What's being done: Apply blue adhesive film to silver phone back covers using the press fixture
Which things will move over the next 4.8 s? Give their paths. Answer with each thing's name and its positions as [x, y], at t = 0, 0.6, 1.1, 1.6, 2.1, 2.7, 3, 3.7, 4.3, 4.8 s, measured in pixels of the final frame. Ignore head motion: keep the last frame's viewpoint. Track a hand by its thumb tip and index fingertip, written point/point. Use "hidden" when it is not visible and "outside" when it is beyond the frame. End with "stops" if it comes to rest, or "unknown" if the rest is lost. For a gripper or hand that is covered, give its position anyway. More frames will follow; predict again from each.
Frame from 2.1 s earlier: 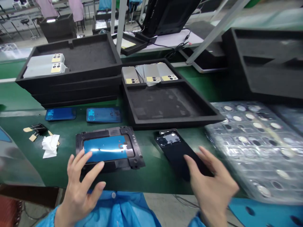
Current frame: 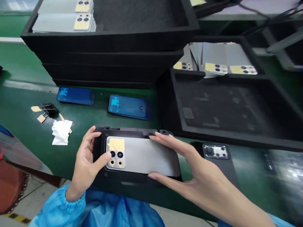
silver phone back cover: [143, 156] [141, 157] [141, 157] [140, 157] [140, 157] [140, 157] [139, 156] [137, 152] [133, 150] [129, 150]
left hand: [109, 151]/[99, 136] [108, 151]/[93, 130] [107, 151]/[93, 130] [106, 151]/[94, 130] [107, 151]/[96, 131] [109, 149]/[98, 131] [108, 149]/[100, 131] [107, 145]/[96, 129] [106, 143]/[95, 126] [106, 143]/[94, 125]
right hand: [154, 166]/[154, 135] [152, 168]/[153, 138] [152, 166]/[153, 137] [151, 167]/[152, 137] [150, 166]/[149, 138] [149, 167]/[150, 137] [148, 167]/[148, 138] [156, 166]/[161, 143] [117, 189]/[125, 157] [133, 152]/[136, 134]

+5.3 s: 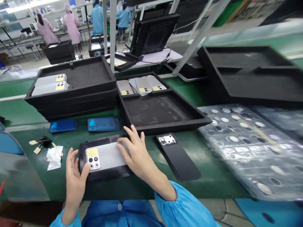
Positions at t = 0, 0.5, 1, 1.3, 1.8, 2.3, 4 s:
silver phone back cover: [107, 156] [93, 198] outside outside [90, 203] [81, 197] [89, 182]
blue adhesive film: hidden [93, 198] outside outside [90, 203] [81, 197] [89, 182]
left hand: [87, 162]/[77, 153] [73, 212]/[91, 179] [111, 218]/[127, 217] [73, 222]/[107, 209] [74, 180]/[103, 183] [62, 178]/[89, 173] outside/[52, 182]
right hand: [120, 145]/[118, 144] outside [125, 221]/[146, 216] [149, 197]/[157, 202] [108, 226]/outside outside [105, 198]/[96, 159]

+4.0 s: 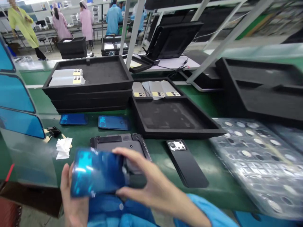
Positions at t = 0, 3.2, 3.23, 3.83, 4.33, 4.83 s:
silver phone back cover: [99, 172] [115, 121] stops
silver phone back cover: [187, 163] [187, 163] [187, 163] [187, 163] [188, 161] [174, 174]
blue adhesive film: [99, 172] [115, 121] stops
blue adhesive film: [21, 123] [124, 151] [123, 150] [120, 152] [120, 152] [123, 150]
left hand: [66, 214]/[66, 167] [61, 166]/[51, 155] [72, 166]/[69, 154] [112, 169]/[112, 153] [113, 167]/[112, 151] [127, 184]/[121, 156]
right hand: [118, 188]/[114, 150] [132, 153]/[149, 134] [132, 153]/[148, 134] [166, 157]/[169, 147] [175, 163]/[191, 153] unknown

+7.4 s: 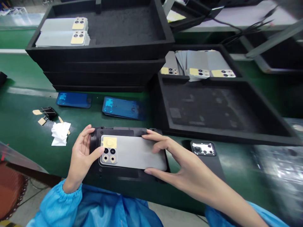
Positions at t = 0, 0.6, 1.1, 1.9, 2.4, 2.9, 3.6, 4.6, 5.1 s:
left hand: [103, 146]/[93, 131] [102, 148]/[93, 132] [102, 148]/[94, 133] [104, 150]/[95, 135] [104, 149]/[96, 134] [103, 149]/[97, 135] [104, 148]/[97, 138] [106, 144]/[94, 128] [106, 145]/[95, 133]
right hand: [146, 164]/[154, 159] [145, 164]/[152, 158] [146, 164]/[157, 161] [146, 164]/[156, 159] [146, 164]/[155, 157] [146, 163]/[155, 157] [136, 172]/[128, 148] [141, 185]/[150, 158] [107, 165]/[117, 141]

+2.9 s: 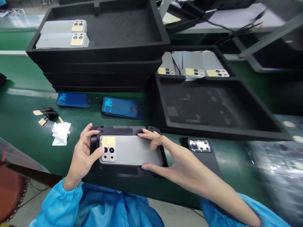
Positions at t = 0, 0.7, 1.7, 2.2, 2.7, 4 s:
silver phone back cover: [132, 151] [130, 150] [128, 148] [127, 148] [124, 148] outside
left hand: [104, 147]/[98, 134] [105, 146]/[98, 137] [106, 142]/[94, 127] [106, 144]/[95, 132] [105, 142]/[93, 132] outside
right hand: [145, 160]/[154, 154] [136, 169]/[127, 146] [141, 181]/[149, 155] [108, 162]/[117, 140] [141, 142]/[139, 134] outside

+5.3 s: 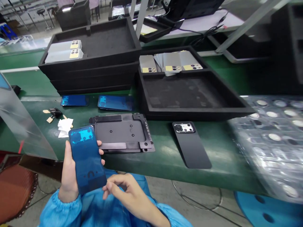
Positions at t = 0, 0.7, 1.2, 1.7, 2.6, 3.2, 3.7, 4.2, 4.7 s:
silver phone back cover: [88, 159] [82, 159] [72, 161] [77, 161] [84, 160] [59, 152] [78, 175] [79, 171] [113, 105]
blue adhesive film: [88, 159] [82, 159] [72, 161] [77, 161] hidden hidden hidden [79, 171] [113, 105]
left hand: [70, 140]/[98, 143] [66, 143]/[88, 139] [44, 167]/[78, 144] [53, 164]/[78, 143] [89, 150]/[62, 133] [71, 147]/[23, 147] [84, 177]/[45, 155] [52, 182]/[42, 161] [21, 141]/[4, 132]
right hand: [103, 181]/[103, 198] [106, 173]/[100, 182] [88, 194]/[101, 165] [90, 194]/[94, 169] [102, 181]/[86, 174] [100, 174]/[100, 183] outside/[105, 194] [79, 209]/[91, 191] [112, 106]/[113, 103]

